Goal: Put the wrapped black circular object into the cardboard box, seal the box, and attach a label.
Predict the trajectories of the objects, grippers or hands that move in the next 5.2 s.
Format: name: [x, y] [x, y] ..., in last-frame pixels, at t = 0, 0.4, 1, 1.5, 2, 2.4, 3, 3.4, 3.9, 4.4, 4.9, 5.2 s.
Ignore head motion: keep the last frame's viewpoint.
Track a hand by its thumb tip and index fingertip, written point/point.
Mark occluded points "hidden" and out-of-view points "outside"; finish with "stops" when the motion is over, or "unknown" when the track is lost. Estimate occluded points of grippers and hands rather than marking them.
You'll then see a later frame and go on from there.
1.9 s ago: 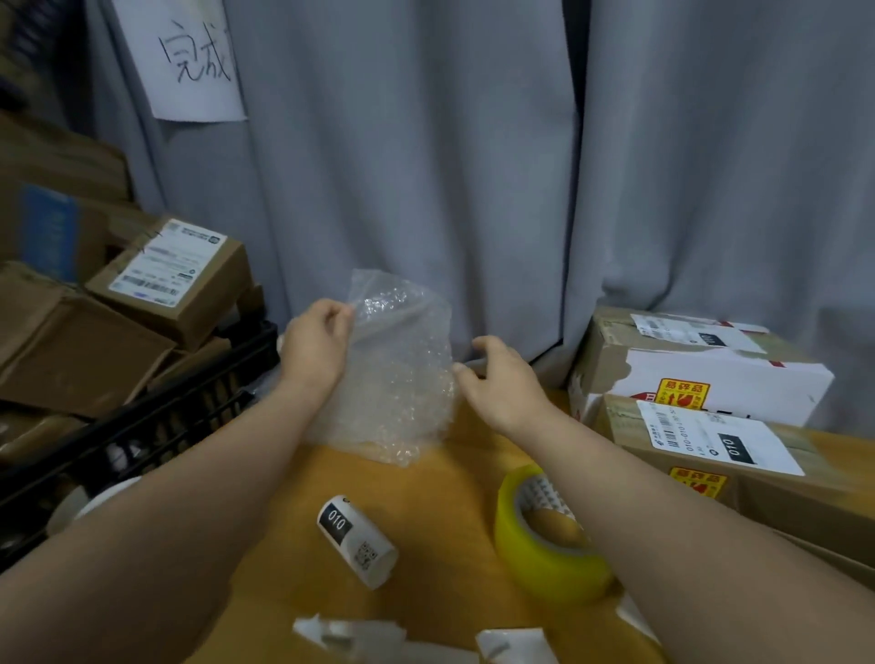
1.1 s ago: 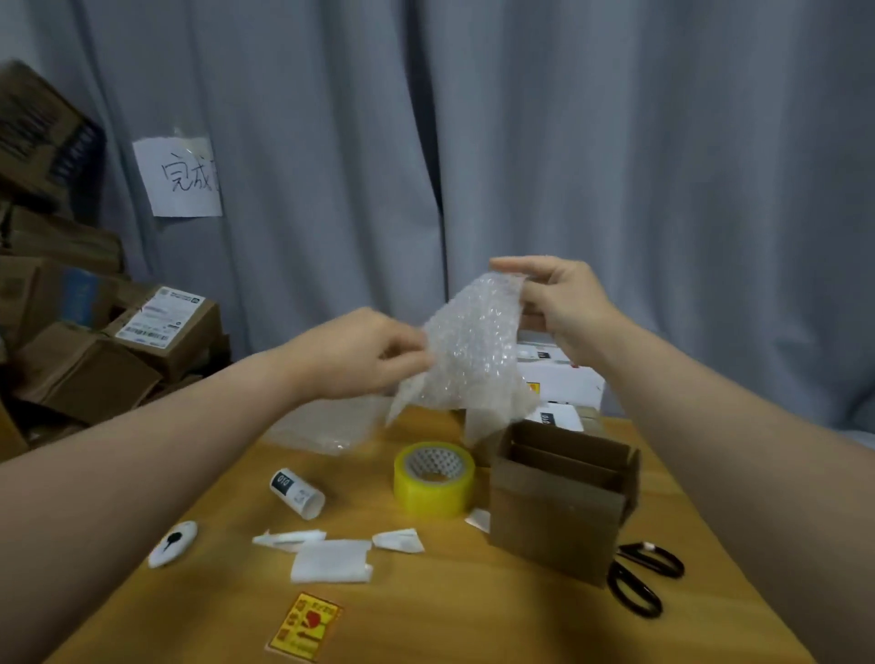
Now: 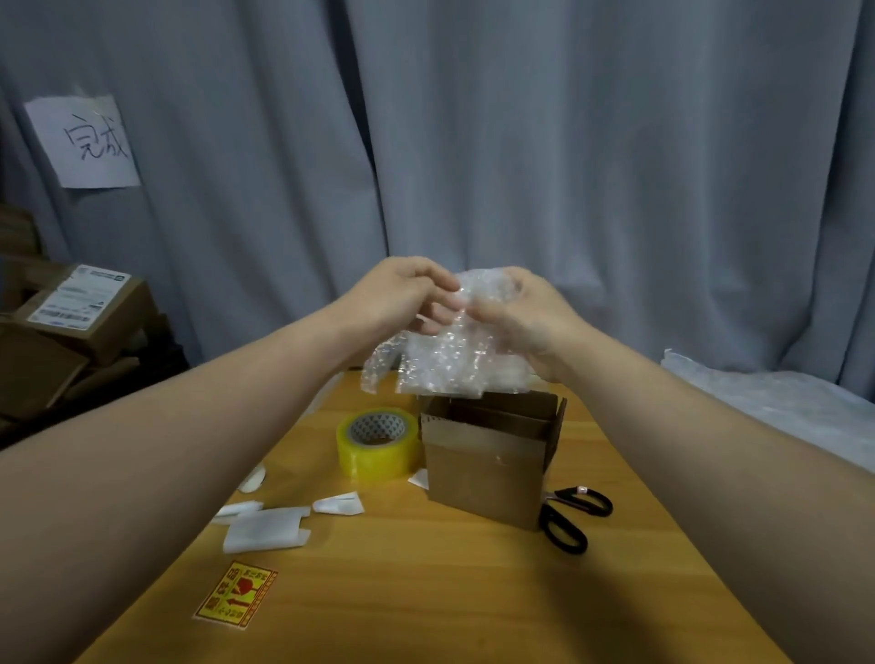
clear bubble wrap sheet: [462, 342] [472, 331] [468, 409] [484, 430] [478, 424] [471, 416] [468, 425] [465, 424] [468, 424] [476, 427] [475, 422] [467, 424]
small brown cardboard box: [489, 456] [487, 455] [487, 448] [487, 446] [485, 443] [474, 442] stops
left hand: [430, 295]/[456, 292] [453, 408]/[452, 407] [468, 481]/[437, 393] [474, 463]/[462, 399] [480, 456]/[457, 387] [472, 439]/[466, 396] [461, 424]/[468, 415] [461, 425]/[453, 434] [460, 419]/[449, 437] [468, 416]/[450, 434] [480, 412]/[468, 410] [466, 424]/[455, 435]
right hand: [461, 302]/[475, 286] [505, 323]/[477, 289] [457, 440]/[459, 455] [500, 459]/[476, 437] [500, 434]/[492, 416] [489, 408]/[475, 410] [488, 421]/[485, 427] [483, 405]/[491, 404] [494, 413]/[491, 432] [504, 403]/[495, 410] [479, 405]/[476, 421] [474, 415]/[473, 434]

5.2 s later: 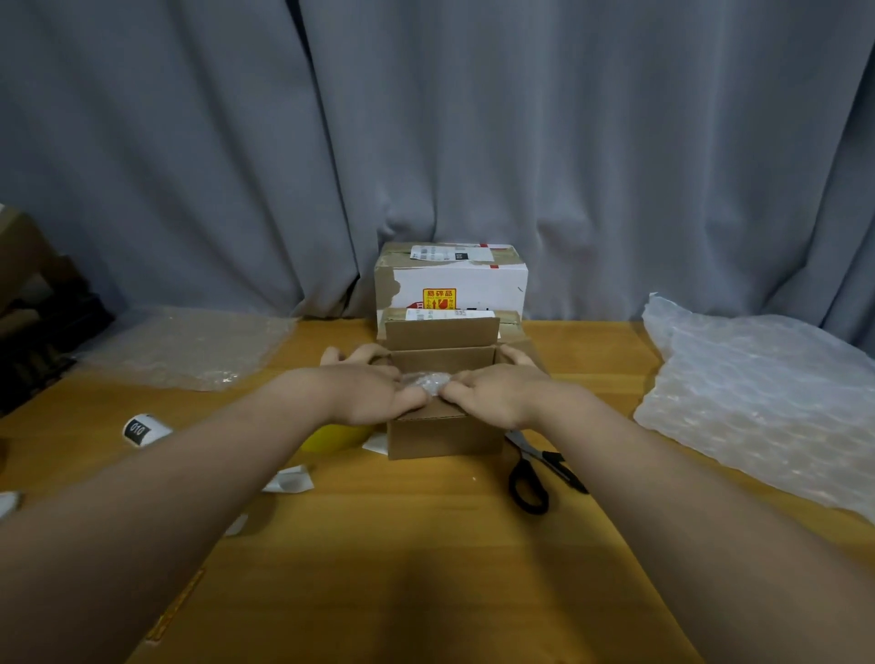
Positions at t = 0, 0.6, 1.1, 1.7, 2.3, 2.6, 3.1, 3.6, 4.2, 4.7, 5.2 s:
clear bubble wrap sheet: [432, 383] [434, 370] [436, 359] hidden hidden hidden hidden hidden hidden hidden hidden
clear bubble wrap sheet: [185, 349] [185, 349] [187, 344] [302, 246] [347, 262] [335, 242] [405, 267] [385, 395] [440, 302] [469, 237] [475, 244]
small brown cardboard box: [444, 408] [446, 390] stops
left hand: [429, 386]/[418, 396] [234, 363]/[223, 332] [210, 378]/[210, 388] [230, 294]/[250, 290] [258, 169]/[259, 182] [256, 158]/[259, 164] [298, 237]/[323, 247] [330, 300]/[326, 290] [371, 294]/[378, 281] [408, 247]/[424, 265] [406, 323]/[400, 369]
right hand: [440, 375]/[440, 394] [296, 336]/[303, 336] [273, 362]/[280, 362] [261, 168]/[287, 219] [377, 139]/[334, 222] [443, 148]/[447, 157] [459, 267]/[480, 251] [493, 256]/[467, 347] [446, 256]/[455, 277] [503, 231]/[502, 226] [566, 204]/[524, 247]

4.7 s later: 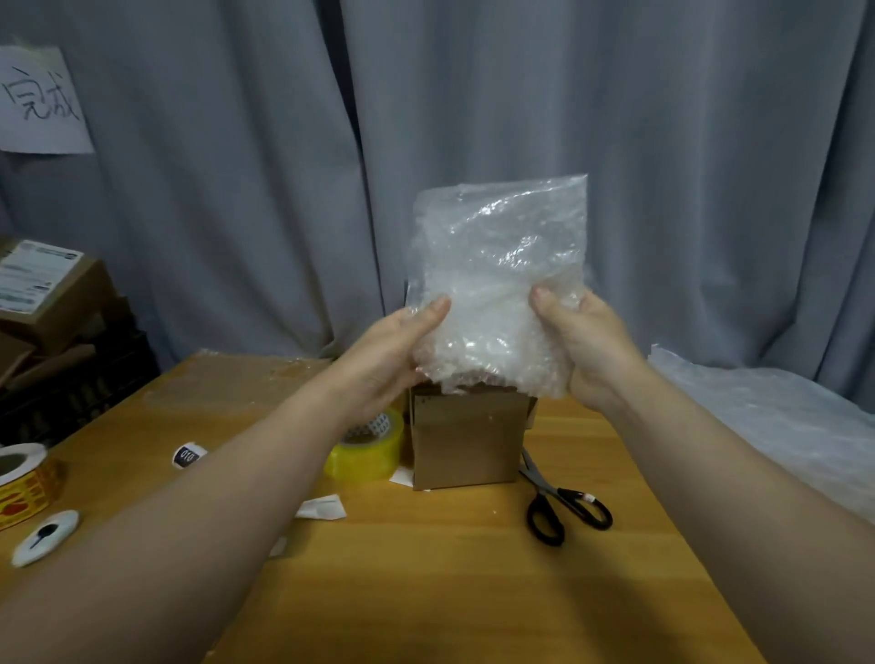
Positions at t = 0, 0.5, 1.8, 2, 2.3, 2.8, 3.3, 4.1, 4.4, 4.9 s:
clear bubble wrap sheet: [498, 294] [502, 300] [463, 410] [466, 406] [475, 407] [459, 401] [468, 405] [483, 413] [471, 424] hidden
small brown cardboard box: [469, 431] [469, 431] [466, 443] [466, 440] [467, 440] [468, 431] [473, 445] [480, 459] [478, 463] [474, 469]
left hand: [450, 302]/[459, 317] [439, 365]/[431, 406] [445, 422]/[445, 431] [442, 422]/[440, 428] [460, 419]/[461, 411] [459, 376]/[445, 393] [443, 438]/[439, 429] [471, 438]/[460, 454] [482, 461]/[478, 461] [471, 448]/[460, 411]
right hand: [527, 290]/[526, 286] [579, 271]/[544, 304] [487, 403]/[471, 407] [487, 412]/[466, 407] [497, 411]/[471, 396] [486, 383]/[494, 398] [438, 397]/[454, 408] [506, 435]/[519, 382] [493, 441]/[502, 427] [496, 419]/[488, 390]

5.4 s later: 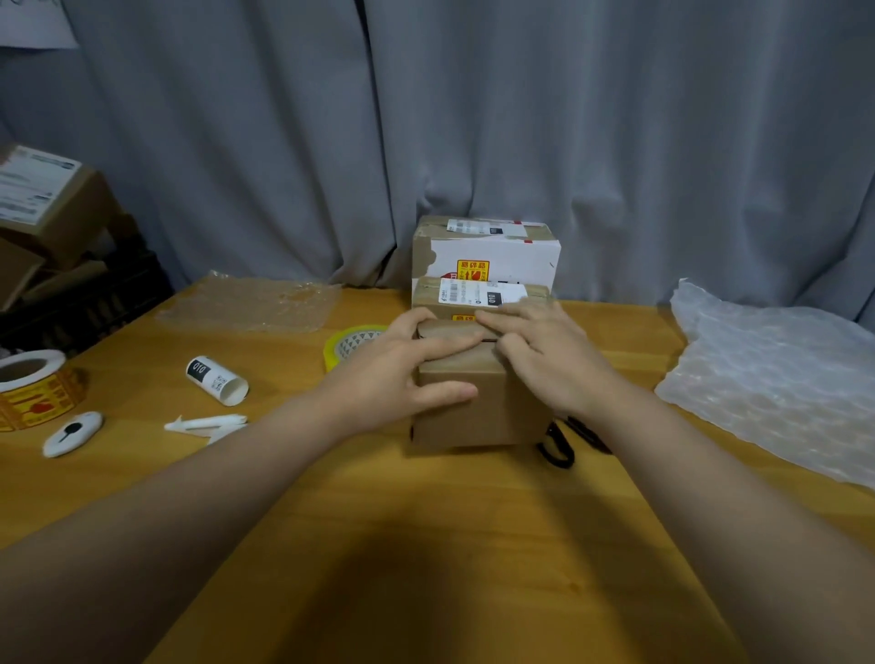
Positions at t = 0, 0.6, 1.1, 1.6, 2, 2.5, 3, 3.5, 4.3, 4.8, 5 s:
small brown cardboard box: [479, 394] [438, 420] [453, 405] [453, 405] [453, 405] [453, 405] [453, 406] [453, 411] [467, 417] stops
yellow packing tape roll: [358, 352] [365, 355] [346, 261] [457, 250] [485, 259] [522, 298] [547, 309] [487, 335] [451, 324] [466, 326] [465, 326]
left hand: [479, 397]/[491, 332] [368, 391]/[372, 363] [354, 286]/[351, 278] [440, 198]/[438, 158] [463, 223]/[455, 217] [447, 194]/[434, 206] [444, 376]/[445, 348] [439, 371]/[443, 356] [378, 368]/[391, 369] [398, 388]/[381, 397] [385, 312]/[408, 328]
right hand: [499, 328]/[472, 304] [380, 370]/[395, 332] [415, 285]/[434, 274] [449, 232]/[446, 230] [477, 238]/[468, 228] [463, 214]/[481, 220] [477, 222]/[500, 244] [405, 299]/[436, 290] [390, 263]/[413, 276] [391, 278]/[416, 282] [395, 275]/[420, 279]

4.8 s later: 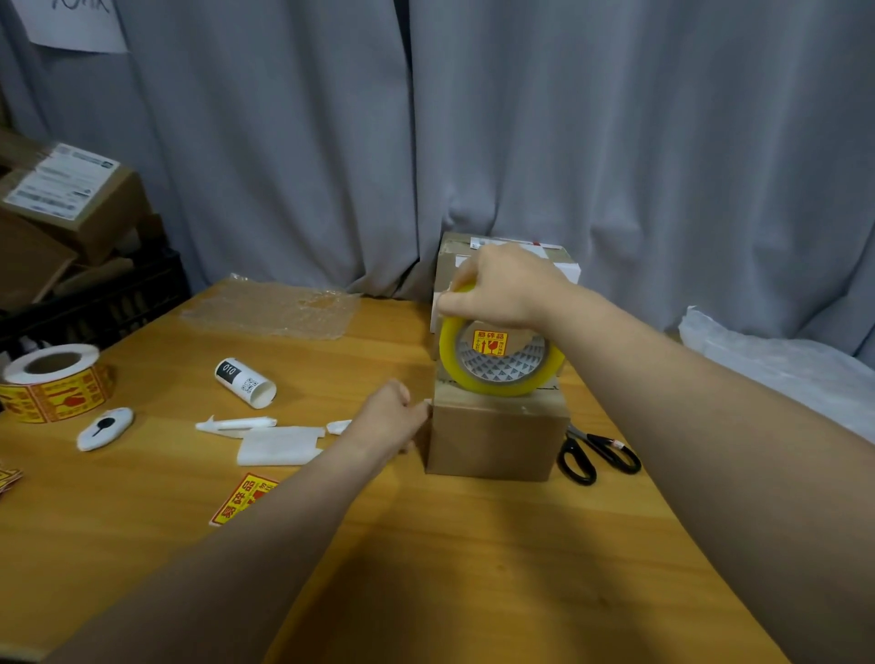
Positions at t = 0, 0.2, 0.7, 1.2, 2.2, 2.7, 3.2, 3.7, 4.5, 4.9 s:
small brown cardboard box: [496, 431] [496, 431] [495, 425] [472, 415] [482, 418] [452, 393] [491, 379] [506, 374] [512, 402] [501, 384]
yellow packing tape roll: [502, 342] [500, 343] [494, 335] [602, 386] [601, 405] [517, 459] [512, 465] [503, 464] [425, 422] [402, 448]
left hand: [426, 399]/[410, 407] [426, 325]/[443, 341] [485, 420]/[448, 346] [457, 416]/[437, 351] [528, 418]/[517, 354] [509, 378]/[495, 366] [487, 380]/[508, 360] [497, 346]/[467, 350] [479, 393]/[474, 367] [472, 415]/[463, 393]
right hand: [434, 293]/[454, 298] [438, 290]/[458, 295] [474, 262]/[501, 294] [531, 329]/[557, 342] [523, 360]/[553, 334] [503, 379]/[523, 401] [516, 400]/[512, 414] [512, 361]/[497, 339] [485, 358]/[495, 339] [470, 380]/[494, 338]

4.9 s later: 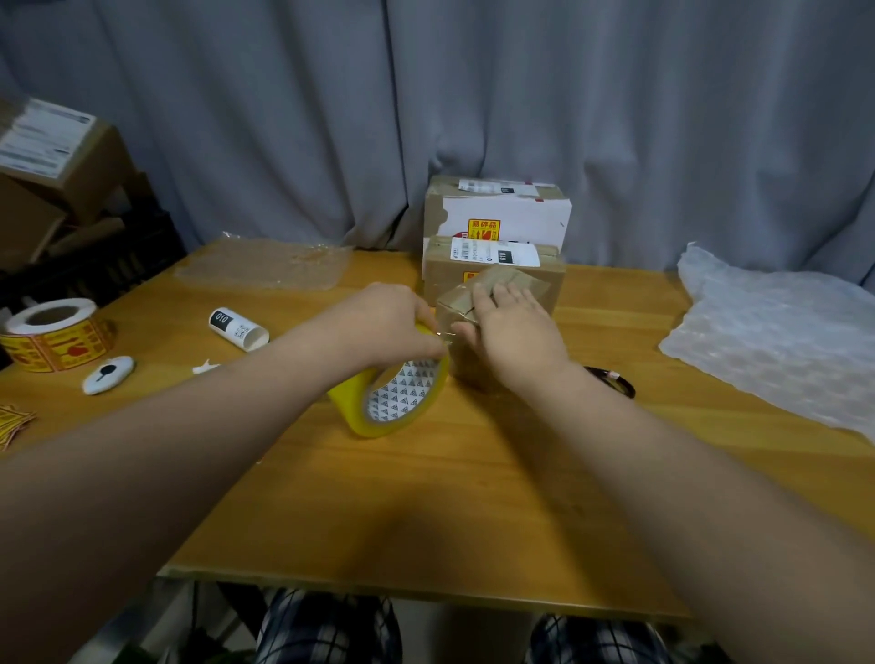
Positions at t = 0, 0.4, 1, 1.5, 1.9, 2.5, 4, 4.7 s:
yellow packing tape roll: [391, 383] [406, 366] [403, 365] [397, 365] [398, 363] [399, 366] [368, 363] [372, 363]
black-handled scissors: [606, 381] [606, 381] [606, 381] [584, 373] [600, 352] [567, 255] [545, 355] [486, 344]
left hand: [452, 344]/[445, 325] [460, 317]/[452, 312] [456, 319]/[448, 313] [468, 306]/[447, 317] [456, 318]/[444, 316] [453, 320]/[446, 313] [423, 316]/[400, 310] [427, 312]/[406, 311]
right hand: [453, 315]/[479, 275] [450, 306]/[479, 274] [465, 316]/[473, 299] [592, 387]/[596, 376] [583, 368]/[568, 335] [521, 280]/[534, 240] [490, 345]/[505, 411] [443, 340]/[464, 388]

